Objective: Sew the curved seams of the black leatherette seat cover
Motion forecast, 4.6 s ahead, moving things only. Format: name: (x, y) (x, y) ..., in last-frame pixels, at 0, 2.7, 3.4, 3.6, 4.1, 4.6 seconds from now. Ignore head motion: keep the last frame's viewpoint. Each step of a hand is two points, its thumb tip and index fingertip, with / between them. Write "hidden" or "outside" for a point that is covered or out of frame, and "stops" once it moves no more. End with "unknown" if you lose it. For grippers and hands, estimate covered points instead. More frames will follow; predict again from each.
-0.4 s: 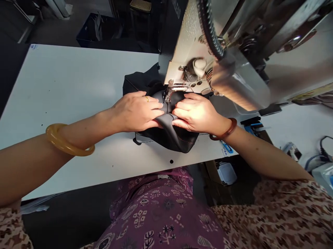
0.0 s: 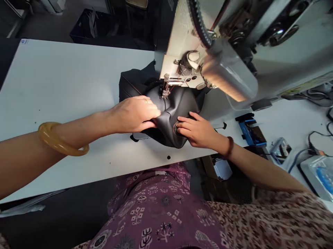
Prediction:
black leatherette seat cover: (164, 113) (170, 113) (171, 114) (172, 115) (173, 115) (170, 118)
left hand: (154, 124)/(157, 118) (161, 105)/(148, 108) unknown
right hand: (191, 134)/(179, 132) (160, 129)/(160, 128) unknown

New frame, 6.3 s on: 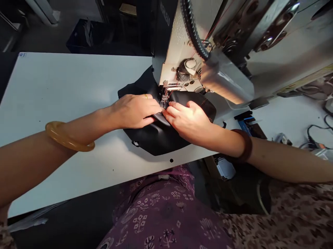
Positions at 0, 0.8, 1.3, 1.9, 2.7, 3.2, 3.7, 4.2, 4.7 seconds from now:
black leatherette seat cover: (162, 121) (164, 120) (159, 119) (148, 115) (147, 99) (146, 96) (145, 96) (146, 97) (141, 97)
left hand: (152, 115)/(157, 114) (156, 117)/(163, 113) (129, 112)/(126, 118) (155, 109)/(157, 109) (156, 111)/(155, 117) (154, 112)/(160, 111) (157, 111)/(161, 109) stops
right hand: (174, 118)/(166, 115) (180, 111)/(167, 107) (179, 115)/(168, 111) (170, 120)/(164, 113) (176, 109)/(167, 110) (169, 120)/(165, 114) (169, 113)/(167, 109) (167, 119)/(166, 113) (169, 113)/(169, 110)

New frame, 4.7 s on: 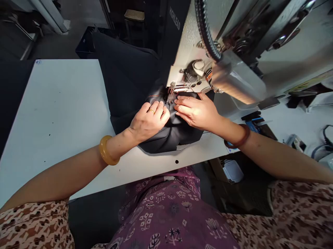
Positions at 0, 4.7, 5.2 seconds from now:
left hand: (165, 114)/(165, 111) (168, 139)/(170, 113) (171, 126)/(172, 109)

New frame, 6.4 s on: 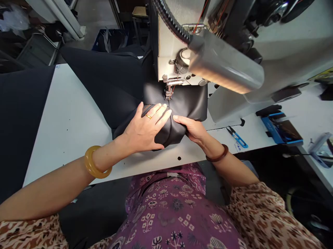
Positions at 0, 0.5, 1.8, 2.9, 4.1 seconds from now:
black leatherette seat cover: (146, 97) (144, 95) (148, 100) (140, 91) (139, 93)
left hand: (164, 138)/(170, 112) (162, 119)/(170, 110) (121, 108)/(141, 96) (156, 113)/(169, 109) (165, 113)/(172, 107)
right hand: (172, 119)/(174, 116) (186, 107)/(190, 112) unknown

